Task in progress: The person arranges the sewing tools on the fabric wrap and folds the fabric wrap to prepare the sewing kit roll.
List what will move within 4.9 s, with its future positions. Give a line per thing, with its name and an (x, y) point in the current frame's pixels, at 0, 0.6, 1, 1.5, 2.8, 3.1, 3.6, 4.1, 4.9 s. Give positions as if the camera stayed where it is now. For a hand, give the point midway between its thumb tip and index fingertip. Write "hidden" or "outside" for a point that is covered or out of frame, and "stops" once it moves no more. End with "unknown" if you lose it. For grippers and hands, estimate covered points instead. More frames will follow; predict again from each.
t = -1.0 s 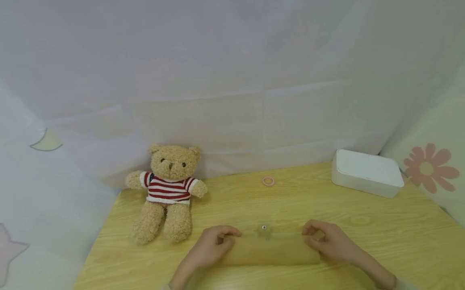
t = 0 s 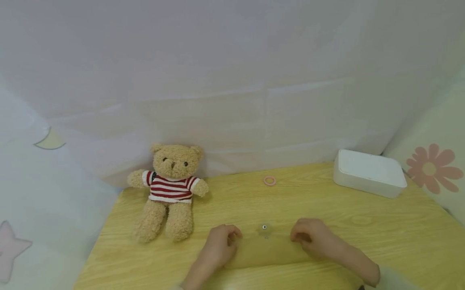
left hand: (232, 242) (255, 238) (256, 236) (254, 240) (258, 237) (260, 240) (260, 243) (260, 238) (260, 237)
right hand: (290, 241) (274, 234) (270, 233) (270, 236) (270, 239) (271, 239) (266, 241) (265, 238) (265, 235)

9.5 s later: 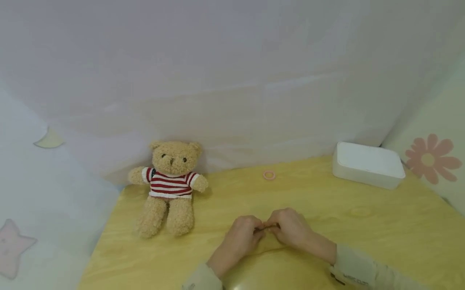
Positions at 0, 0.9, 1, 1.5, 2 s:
tan fabric wrap with snap button: (268, 242) (268, 241) (267, 242) (263, 227) (263, 223)
left hand: (259, 232) (239, 255) (236, 257) (229, 234) (228, 233)
right hand: (261, 227) (287, 240) (291, 240) (288, 226) (286, 222)

